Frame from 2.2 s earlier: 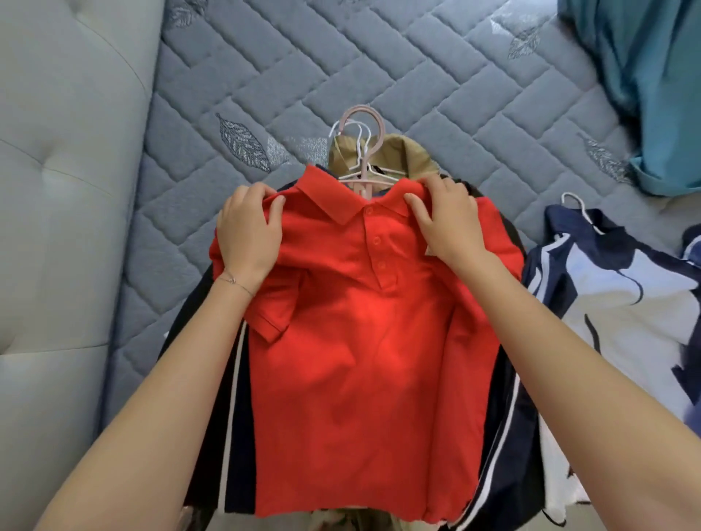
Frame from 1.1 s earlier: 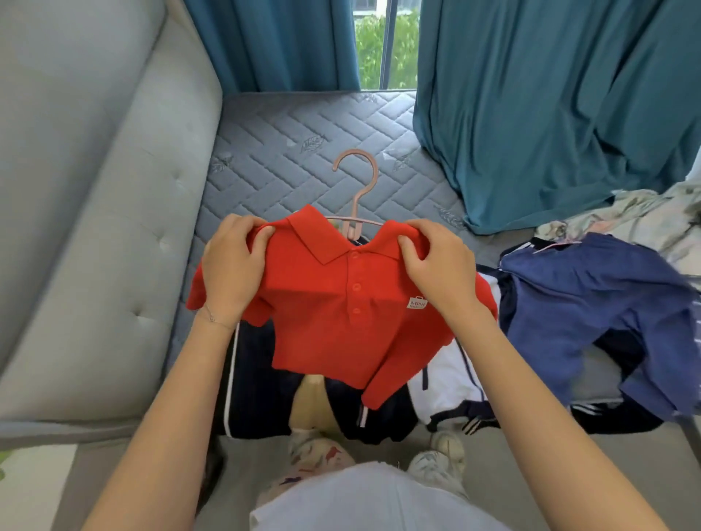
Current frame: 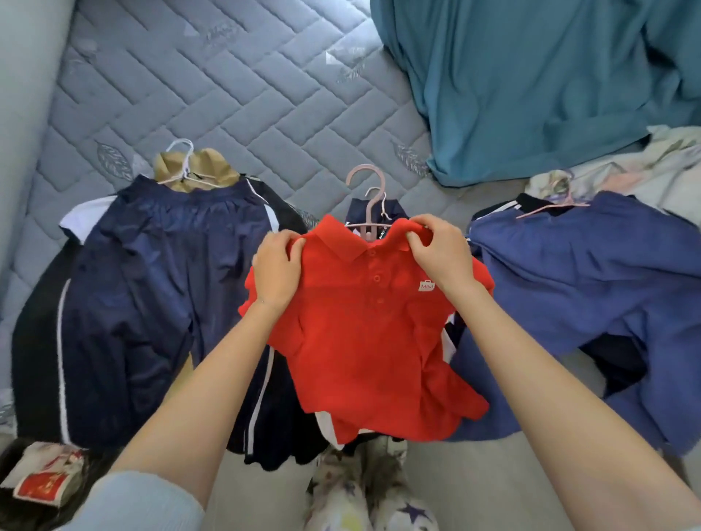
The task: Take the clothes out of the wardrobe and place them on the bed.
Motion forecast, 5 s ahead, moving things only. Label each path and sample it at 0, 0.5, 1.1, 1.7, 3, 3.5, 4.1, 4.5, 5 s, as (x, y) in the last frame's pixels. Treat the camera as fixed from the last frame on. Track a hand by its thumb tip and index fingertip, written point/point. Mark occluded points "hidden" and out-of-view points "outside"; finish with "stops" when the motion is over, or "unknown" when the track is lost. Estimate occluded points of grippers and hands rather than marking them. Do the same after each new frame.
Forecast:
red polo shirt on pink hanger: (367, 328) (370, 325) (380, 317) stops
navy track pants on white hanger: (175, 285) (175, 285) (175, 285) (175, 285) (197, 296) (130, 304) outside hidden hidden
left hand: (299, 240)/(301, 243) (327, 231)/(327, 231) (246, 270)/(247, 239) outside (130, 197)/(127, 191) (30, 210)/(30, 218) outside unknown
right hand: (410, 233)/(408, 225) (406, 231)/(410, 217) (368, 259)/(368, 218) (116, 294)/(106, 248) (197, 200)/(214, 184) (119, 204)/(138, 212) outside unknown

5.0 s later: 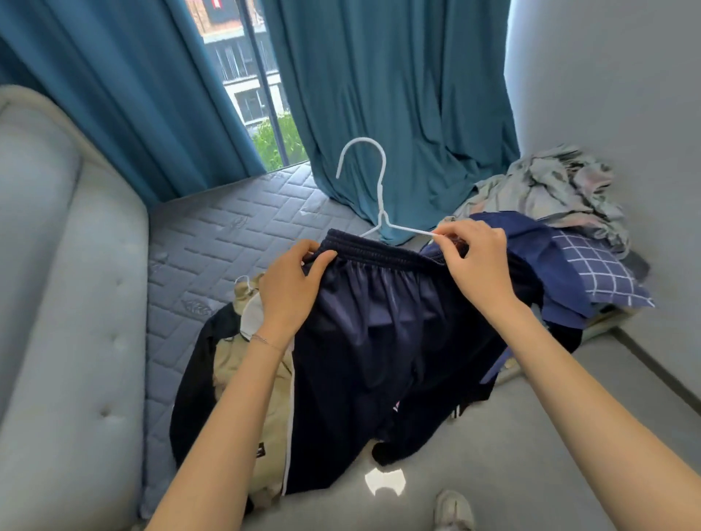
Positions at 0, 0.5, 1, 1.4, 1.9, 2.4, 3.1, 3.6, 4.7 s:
navy track pants on white hanger: (383, 339) (509, 271) (530, 212) (510, 226) (478, 273) (488, 275) stops
left hand: (330, 249)/(323, 259) (464, 195)/(455, 209) (484, 155)/(480, 166) (466, 183)/(465, 188) (440, 236)/(435, 237) (440, 235)/(432, 226) (348, 314)/(332, 308) (254, 351)/(241, 346) (218, 322)/(213, 314)
right hand: (438, 235)/(434, 238) (558, 175)/(549, 174) (561, 126)/(554, 126) (517, 158)/(512, 160) (474, 225)/(472, 219) (470, 219)/(462, 210) (390, 267)/(374, 257) (306, 305)/(289, 292) (260, 300)/(259, 286)

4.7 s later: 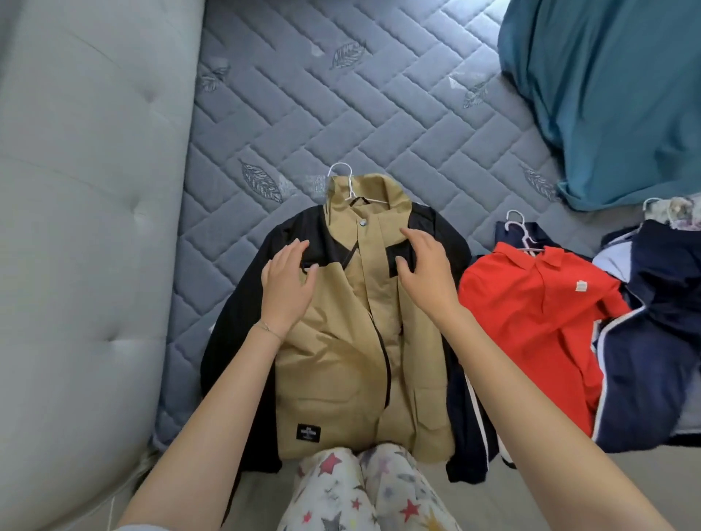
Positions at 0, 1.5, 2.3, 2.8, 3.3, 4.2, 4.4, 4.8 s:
khaki and black jacket on white hanger: (361, 328) (365, 395) outside outside outside (521, 348) (514, 346) (536, 347)
left hand: (314, 262)/(307, 239) (279, 305)/(266, 307) unknown
right hand: (399, 256)/(401, 228) (477, 314)/(461, 302) unknown

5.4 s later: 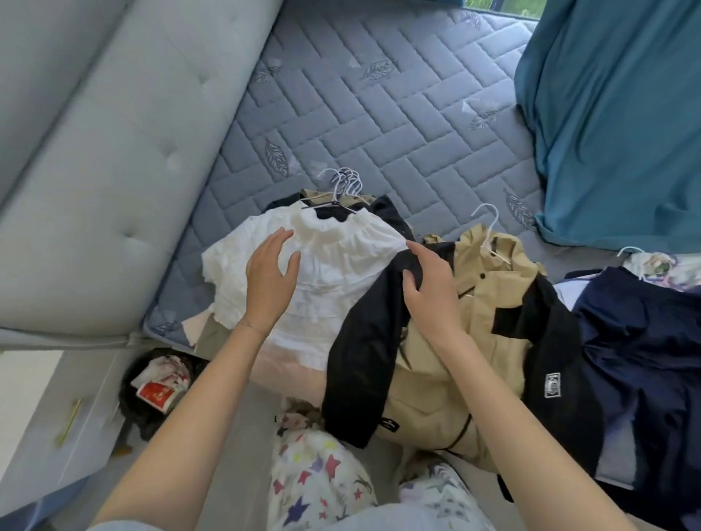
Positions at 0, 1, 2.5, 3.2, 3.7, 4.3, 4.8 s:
white ruffled skirt on purple hanger: (307, 279) (307, 279) (238, 217) (336, 295) (622, 436) outside outside
left hand: (293, 250)/(288, 230) (297, 214)/(295, 202) (162, 134)/(157, 142) (288, 180)/(275, 191) outside/(661, 380) outside outside
right hand: (404, 269)/(407, 239) (346, 222)/(352, 207) (264, 151)/(268, 158) (455, 264)/(452, 266) outside outside outside

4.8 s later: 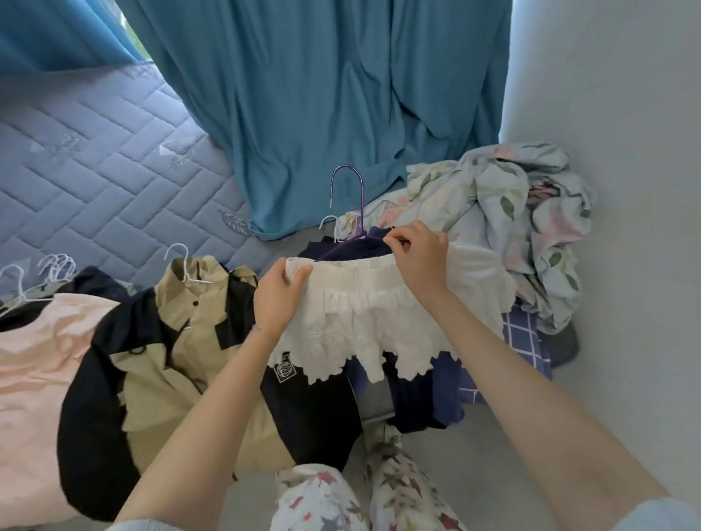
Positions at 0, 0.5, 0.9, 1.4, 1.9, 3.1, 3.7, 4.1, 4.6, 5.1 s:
white ruffled skirt on purple hanger: (372, 312) (376, 305) (388, 292) stops
pink T-shirt on white hanger: (38, 394) (38, 394) (38, 394) (38, 394) (38, 394) (38, 394) (40, 400) (10, 404) outside outside
left hand: (306, 261)/(299, 275) (307, 258)/(302, 264) (292, 281)/(287, 269) (106, 417)/(82, 395) outside outside outside outside outside outside
right hand: (387, 235)/(385, 242) (361, 240)/(359, 240) (337, 265)/(332, 253) (198, 343)/(181, 312) outside outside (32, 317)/(41, 296) (12, 312)/(24, 307) outside outside

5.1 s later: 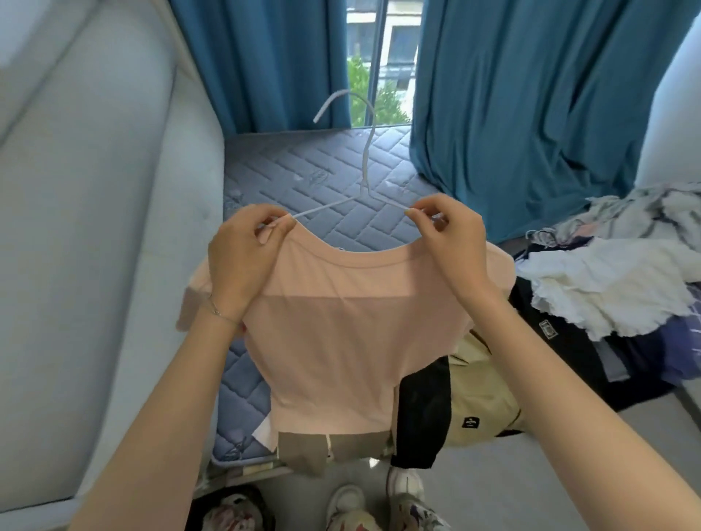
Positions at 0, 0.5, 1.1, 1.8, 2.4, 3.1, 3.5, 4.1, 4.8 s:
pink T-shirt on white hanger: (345, 323) (477, 348) outside (531, 324) (484, 335) (483, 330) stops
black pleated denim skirt on hanger: (343, 282) (343, 282) (343, 282) (343, 282) (343, 282) (343, 282) (343, 282) (343, 282) (349, 327)
left hand: (286, 217)/(286, 219) (409, 190)/(404, 192) (597, 242)/(592, 247) (478, 258)/(475, 262) (444, 276)/(440, 274) (427, 268)/(413, 255) (363, 282)/(352, 266) (326, 289)/(317, 276) (324, 277)/(320, 280)
right hand: (412, 210)/(413, 215) (580, 197)/(576, 204) outside (542, 245)/(540, 248) (489, 273)/(486, 273) (470, 257)/(467, 241) (410, 273)/(409, 254) (357, 279)/(357, 264) (355, 267)/(357, 263)

